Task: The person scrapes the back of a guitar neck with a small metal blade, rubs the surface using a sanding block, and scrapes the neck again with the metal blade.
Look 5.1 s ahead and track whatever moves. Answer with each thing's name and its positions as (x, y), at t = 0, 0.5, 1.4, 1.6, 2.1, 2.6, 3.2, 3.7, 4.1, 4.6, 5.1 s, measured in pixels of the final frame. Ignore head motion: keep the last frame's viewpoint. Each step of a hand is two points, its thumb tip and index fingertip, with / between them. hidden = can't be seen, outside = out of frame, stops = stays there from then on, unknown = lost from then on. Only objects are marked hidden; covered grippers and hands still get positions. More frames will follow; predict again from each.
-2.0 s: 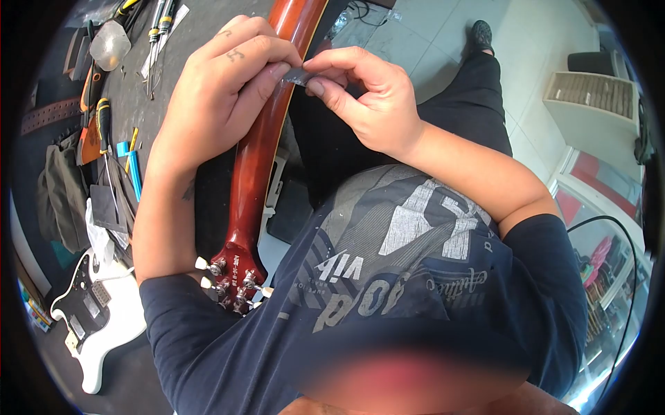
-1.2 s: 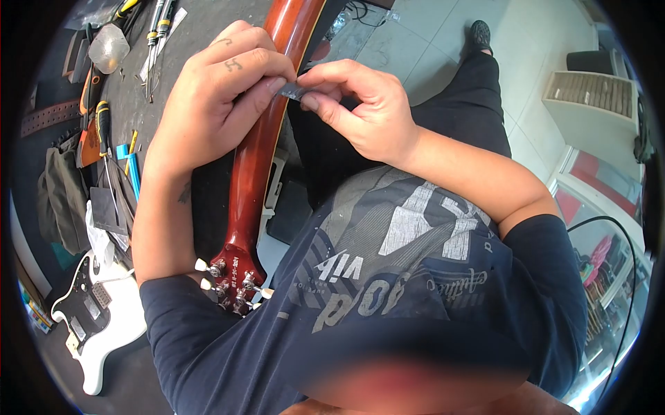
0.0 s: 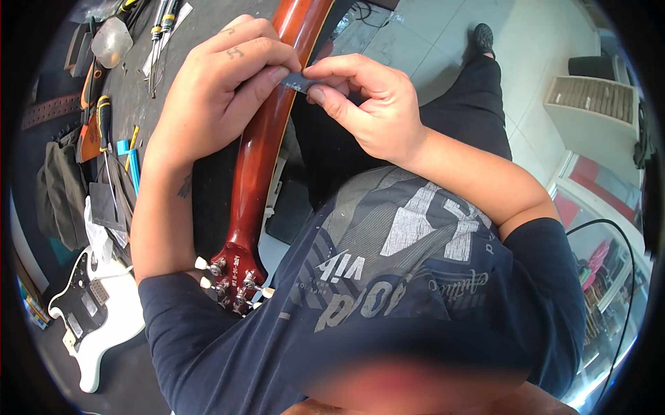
small metal scraper blade: (295, 81) (297, 78) (294, 76) (293, 81) (267, 21) (234, 0) (230, 1) (273, 7) (283, 38) (285, 58) (289, 59)
left hand: (278, 71)/(290, 65) (278, 72)/(290, 64) (277, 71)/(287, 63) (275, 75)/(285, 67) (197, 24)/(219, 6) (174, 17)/outside (184, 8)/outside (202, 18)/(223, 1) (251, 40)/(260, 24) (248, 66)/(268, 47) (252, 65)/(266, 48)
right hand: (316, 92)/(307, 76) (317, 91)/(308, 75) (316, 88)/(306, 70) (315, 92)/(305, 75) (337, 78)/(325, 40) (313, 121)/(277, 73) (310, 129)/(291, 116) (404, 28)/(394, 30) (306, 63)/(315, 41) (301, 76)/(297, 58) (305, 73)/(296, 57)

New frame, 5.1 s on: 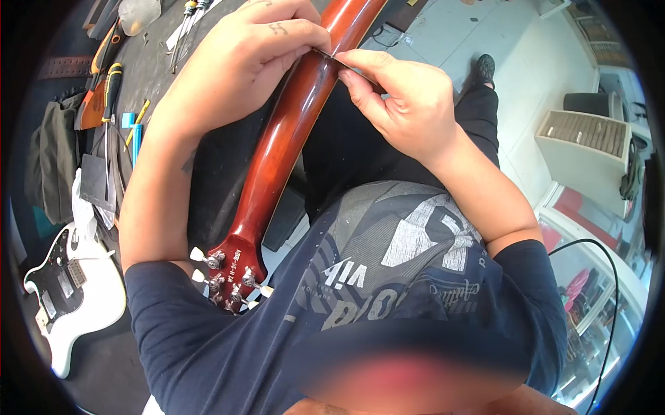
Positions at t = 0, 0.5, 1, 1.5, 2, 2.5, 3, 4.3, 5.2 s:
small metal scraper blade: (335, 60) (344, 54) (336, 65) (335, 84) (332, 102) outside outside outside outside
left hand: (298, 58)/(318, 45) (298, 54)/(320, 45) (301, 60)/(325, 51) (294, 71)/(328, 64) (291, 78)/(328, 72) (255, 2)/outside (253, 6)/outside (265, 10)/outside (293, 25)/(294, 10)
right hand: (344, 77)/(341, 60) (347, 72)/(347, 56) (345, 81)/(343, 67) (342, 94)/(340, 79) (340, 108)/(338, 91) (331, 135)/(302, 83) (337, 131)/(329, 122) (475, 363)/(492, 280) (297, 64)/(324, 54)

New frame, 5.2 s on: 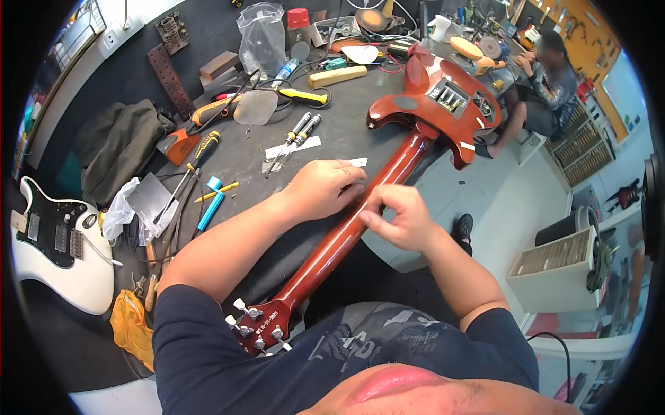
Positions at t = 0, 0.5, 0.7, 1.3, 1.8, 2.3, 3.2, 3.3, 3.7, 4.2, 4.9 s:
small metal scraper blade: (354, 163) (348, 166) (343, 166) hidden hidden (352, 163) (335, 168) (335, 168) (335, 168) (335, 168) hidden
yellow-sided sanding block: (223, 82) (223, 82) (223, 82) (223, 82) (223, 82) (223, 82) (223, 82) (223, 82) (223, 82) (187, 68) (385, 234)
left hand: (358, 190)/(361, 181) (355, 191)/(361, 184) (356, 194)/(362, 186) (355, 199)/(354, 196) (355, 198)/(353, 198) (357, 199)/(357, 194) (228, 80)/(220, 78) (213, 85)/(205, 88) (220, 82)/(197, 85) (209, 59)/(197, 56) (364, 187)/(364, 176)
right hand: (362, 213)/(373, 211) (352, 153)/(362, 153) (352, 155)/(360, 152) (349, 153)/(357, 155) (347, 154)/(357, 155) (348, 154)/(356, 156) (351, 152)/(360, 154) (353, 151)/(362, 153) (357, 150)/(365, 153) (370, 145)/(373, 137) (372, 256)/(371, 221)

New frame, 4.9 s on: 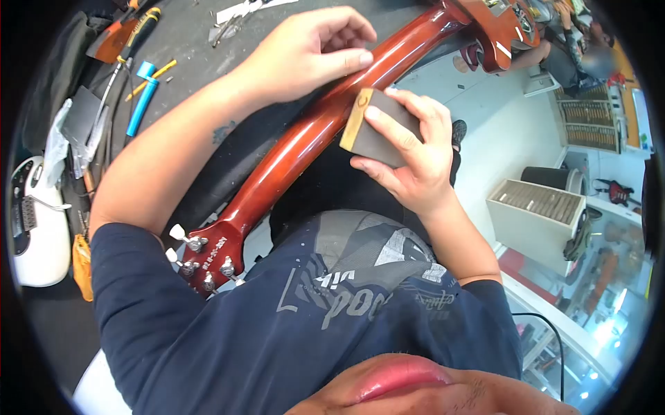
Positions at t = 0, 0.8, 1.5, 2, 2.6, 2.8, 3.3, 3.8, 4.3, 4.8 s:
yellow-sided sanding block: (380, 128) (393, 108) (400, 93) (390, 101) (369, 128) (363, 139) (359, 142) (373, 121) (372, 124) (378, 117)
right hand: (361, 159)/(368, 109) (365, 147)/(358, 99) (363, 133)/(366, 86) (371, 125)/(374, 78) (349, 151)/(357, 106) (345, 151)/(360, 107) (343, 148)/(368, 113) (338, 147)/(374, 117) (339, 145)/(373, 120) (361, 132)/(371, 118)

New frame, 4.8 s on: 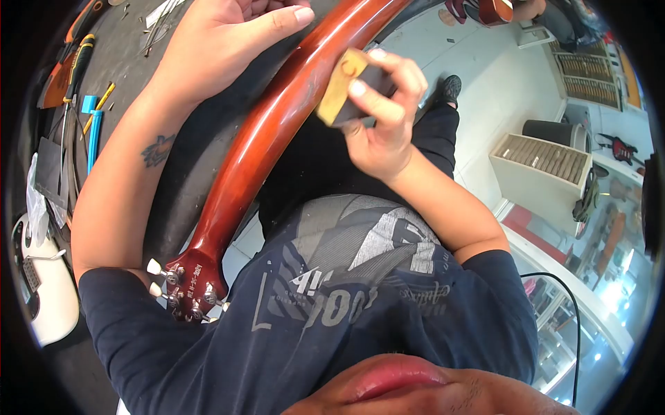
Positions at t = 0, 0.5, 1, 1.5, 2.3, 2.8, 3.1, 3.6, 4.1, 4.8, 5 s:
yellow-sided sanding block: (354, 89) (340, 107) (336, 112) (331, 122) (350, 85) (379, 204) (463, 94) (459, 75) (451, 67) outside outside
left hand: (306, 15)/outside (306, 18)/outside (308, 17)/outside (306, 17)/outside (305, 13)/outside (325, 97)/(345, 11) (323, 105)/(350, 11) (315, 104)/(342, 7) (324, 81)/(341, 9) (287, 20)/outside outside
right hand: (333, 114)/(338, 99) (329, 123)/(324, 110) (329, 130)/(317, 115) (337, 128)/(317, 103) (348, 123)/(319, 87) (364, 239)/(351, 235) (443, 171)/(488, 70) (428, 125)/(476, 45) (423, 99)/(462, 35) unknown

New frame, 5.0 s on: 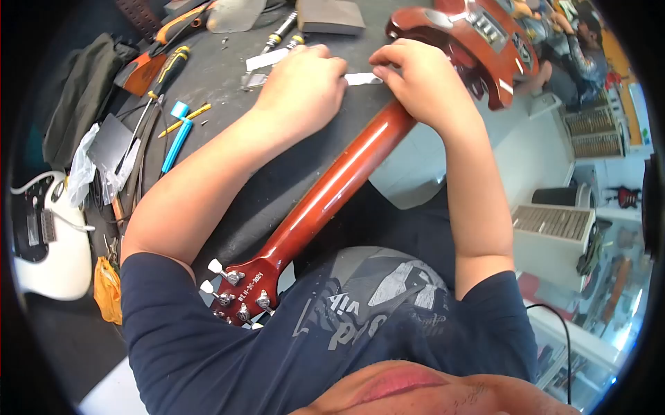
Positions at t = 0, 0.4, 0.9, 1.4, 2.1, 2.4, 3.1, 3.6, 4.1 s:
small metal scraper blade: (359, 79) (366, 87) (409, 133) (399, 143) (396, 147) (397, 145) (393, 153) stops
left hand: (340, 78)/(339, 70) (341, 82)/(340, 71) (378, 125)/(391, 120) (374, 139)/(387, 134) (371, 146)/(382, 138) (373, 146)/(382, 138) (370, 150)/(380, 144) stops
right hand: (379, 64)/(377, 59) (379, 80)/(382, 75) (407, 139)/(409, 126) (393, 145)/(397, 136) (390, 148)/(396, 140) (389, 147)/(395, 139) (385, 154)/(392, 147) stops

